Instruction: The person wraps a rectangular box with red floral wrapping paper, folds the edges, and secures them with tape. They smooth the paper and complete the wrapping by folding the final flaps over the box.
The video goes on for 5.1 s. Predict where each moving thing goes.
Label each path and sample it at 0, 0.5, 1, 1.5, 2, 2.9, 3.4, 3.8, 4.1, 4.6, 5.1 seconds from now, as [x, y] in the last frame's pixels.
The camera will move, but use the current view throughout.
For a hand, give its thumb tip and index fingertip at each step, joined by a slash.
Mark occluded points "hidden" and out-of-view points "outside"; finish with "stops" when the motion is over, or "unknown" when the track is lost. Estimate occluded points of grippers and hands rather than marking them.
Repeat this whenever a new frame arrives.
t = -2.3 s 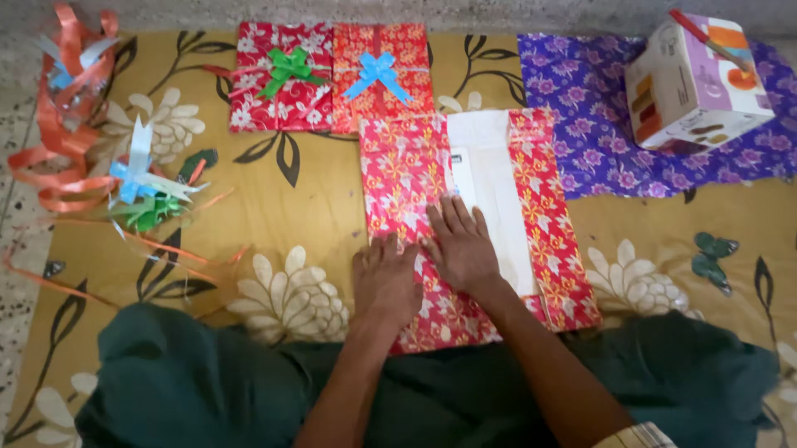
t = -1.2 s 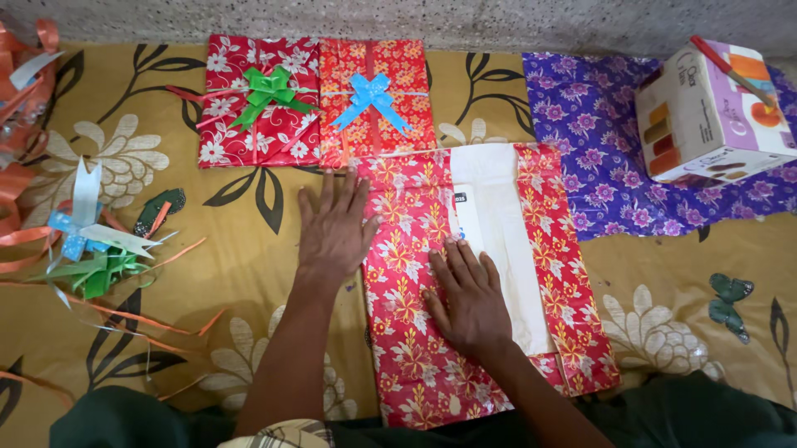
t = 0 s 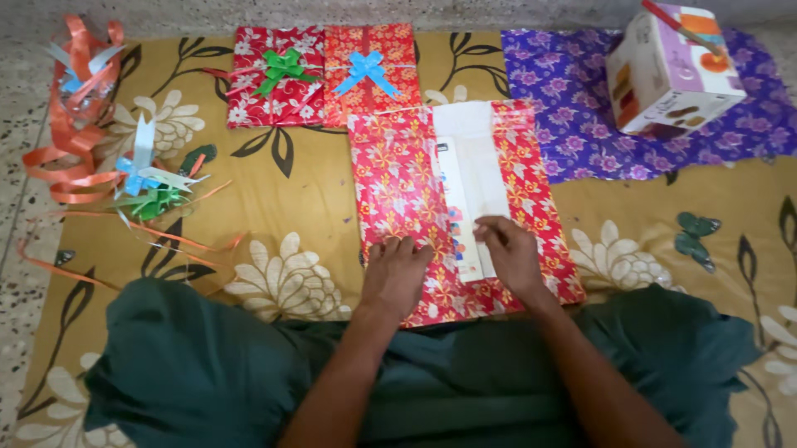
left hand: [416, 269]/[428, 251] [379, 303]/[389, 290] [384, 318]/[386, 294] [390, 325]/[390, 277] [376, 299]/[380, 285] [364, 297]/[375, 286] [365, 313]/[379, 302] [367, 310]/[379, 303] [366, 315]/[372, 306] [365, 310]/[374, 304] [366, 311]/[371, 300]
right hand: [484, 228]/[478, 220] [458, 319]/[448, 303] [457, 299]/[455, 286] [461, 287]/[463, 277] [459, 283]/[460, 277] [402, 331]/[394, 313] [399, 338]/[385, 322] [396, 336]/[381, 328] [393, 336]/[378, 321] [388, 332]/[382, 320] [389, 329]/[382, 305]

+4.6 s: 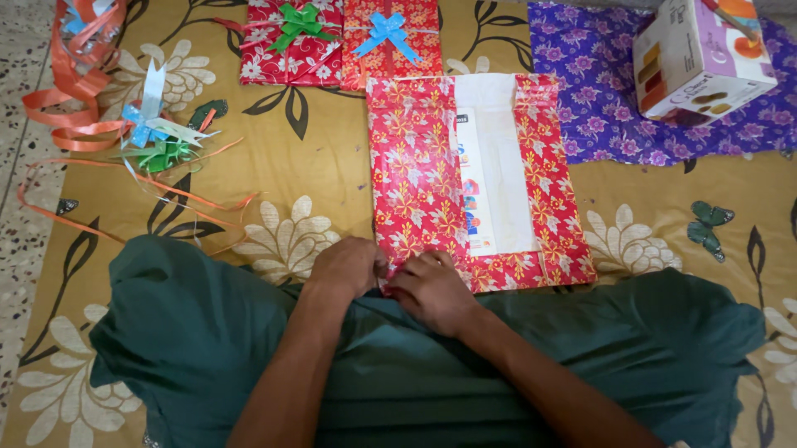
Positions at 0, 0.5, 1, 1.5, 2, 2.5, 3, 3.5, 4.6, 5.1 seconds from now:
left hand: [374, 276]/[383, 270] [375, 277]/[381, 266] [378, 267]/[383, 269] [379, 272]/[384, 270] [379, 273]/[382, 271] [382, 287]/[390, 277] [390, 272]/[393, 266] [387, 275]/[367, 235] [389, 266]/[362, 238] [385, 262]/[364, 238]
right hand: [397, 298]/[391, 286] [398, 295]/[393, 271] [410, 276]/[411, 271] [404, 282]/[407, 278] [401, 297]/[404, 283] [401, 300]/[401, 284] [403, 286]/[410, 279] [404, 284]/[411, 264] [407, 288]/[393, 278] [399, 299]/[397, 268]

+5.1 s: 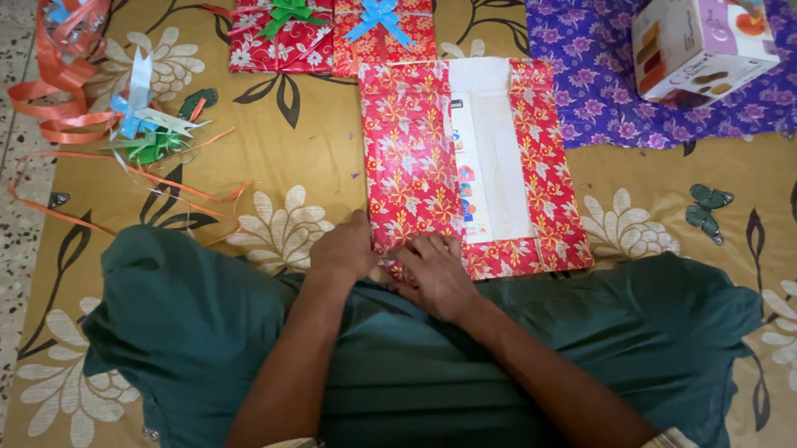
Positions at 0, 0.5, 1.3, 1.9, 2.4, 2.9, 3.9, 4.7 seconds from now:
red floral wrapping paper around a flat white box: [471, 168] [469, 167] [468, 158] [465, 160] [467, 159] [470, 154] [464, 152] [462, 155]
left hand: [379, 251]/[358, 227] [386, 267]/[392, 248] [391, 240]/[394, 231] [392, 253]/[397, 241] [394, 242]/[402, 232] [399, 243]/[402, 232] [388, 235]/[384, 197] [393, 239]/[398, 203]
right hand: [394, 288]/[391, 257] [407, 271]/[405, 255] [456, 231]/[453, 224] [428, 266]/[424, 233] [443, 253]/[441, 238] [455, 241]/[454, 221] [415, 284]/[416, 238] [424, 244]/[434, 205]

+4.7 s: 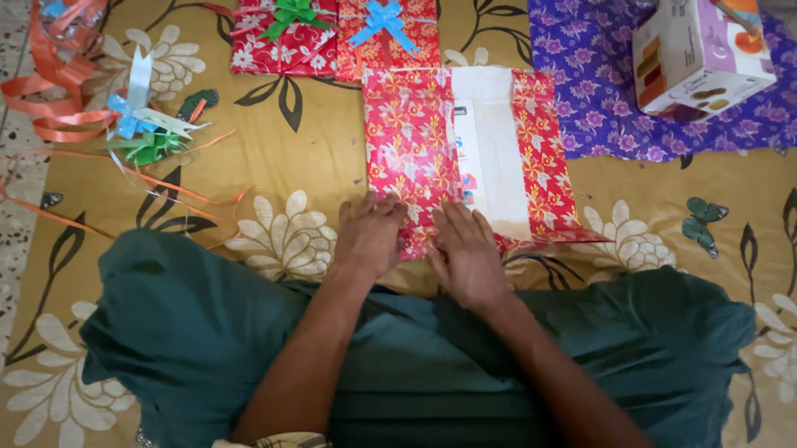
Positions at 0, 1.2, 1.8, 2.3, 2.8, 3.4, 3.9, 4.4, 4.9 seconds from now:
left hand: [396, 243]/[401, 206] [396, 250]/[408, 204] [400, 251]/[410, 200] [401, 222]/[396, 175] [396, 247]/[393, 225] [390, 227]/[384, 191] [382, 232]/[388, 230] [385, 235]/[388, 230] [350, 219]/[341, 196]
right hand: [428, 249]/[439, 209] [387, 130]/[401, 105] [387, 127]/[405, 106] [405, 227]/[408, 184] [413, 293]/[423, 243] stops

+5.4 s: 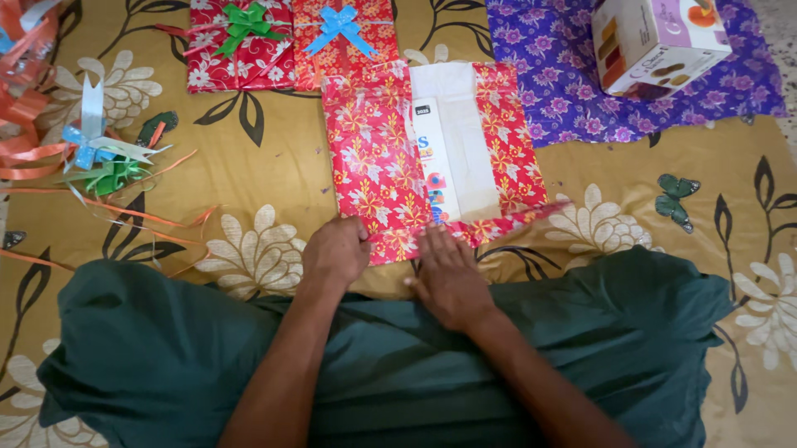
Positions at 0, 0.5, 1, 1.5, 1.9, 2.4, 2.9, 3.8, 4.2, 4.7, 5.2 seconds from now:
left hand: [369, 244]/[363, 236] [387, 254]/[396, 245] [417, 254]/[432, 241] [438, 239]/[443, 233] [446, 250]/[467, 233] [465, 248]/[466, 231] [462, 248]/[463, 227] [422, 209]/[431, 193] [379, 254]/[375, 233] [377, 248]/[370, 231] [370, 234]/[372, 205]
right hand: [408, 280]/[423, 232] [432, 267]/[441, 226] [516, 240]/[518, 232] [531, 235]/[532, 218] [537, 225]/[530, 209] [531, 215]/[539, 191] [483, 242]/[487, 237] [449, 238]/[446, 235] [444, 248]/[449, 242] [395, 286]/[383, 238] [396, 285]/[386, 235]

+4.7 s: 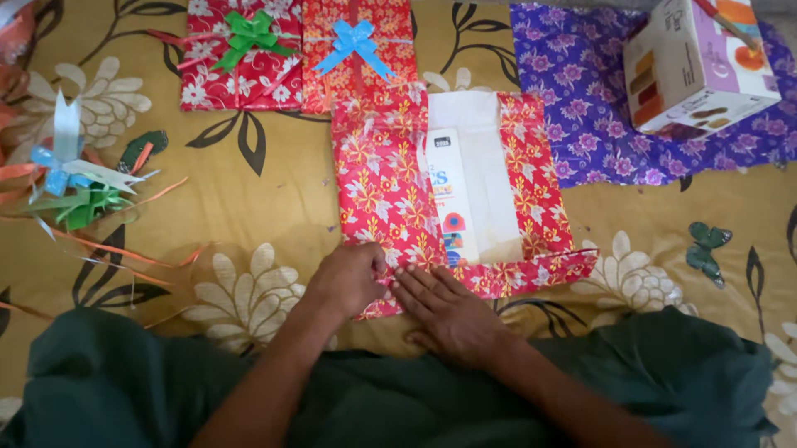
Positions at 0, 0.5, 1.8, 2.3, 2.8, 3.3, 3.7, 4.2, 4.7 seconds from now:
left hand: [387, 292]/[378, 272] [380, 276]/[382, 244] [377, 266]/[404, 227] [382, 277]/[396, 228] [371, 272]/[395, 226] [375, 280]/[328, 224] [375, 279]/[329, 242] [373, 280]/[331, 225] [385, 279]/[348, 253]
right hand: [407, 338]/[394, 283] [407, 335]/[398, 278] [444, 202]/[471, 166] [386, 285]/[400, 234] [399, 279]/[413, 231] [397, 280]/[411, 234] [395, 280]/[404, 240] [399, 319]/[389, 299] [403, 326]/[399, 310]

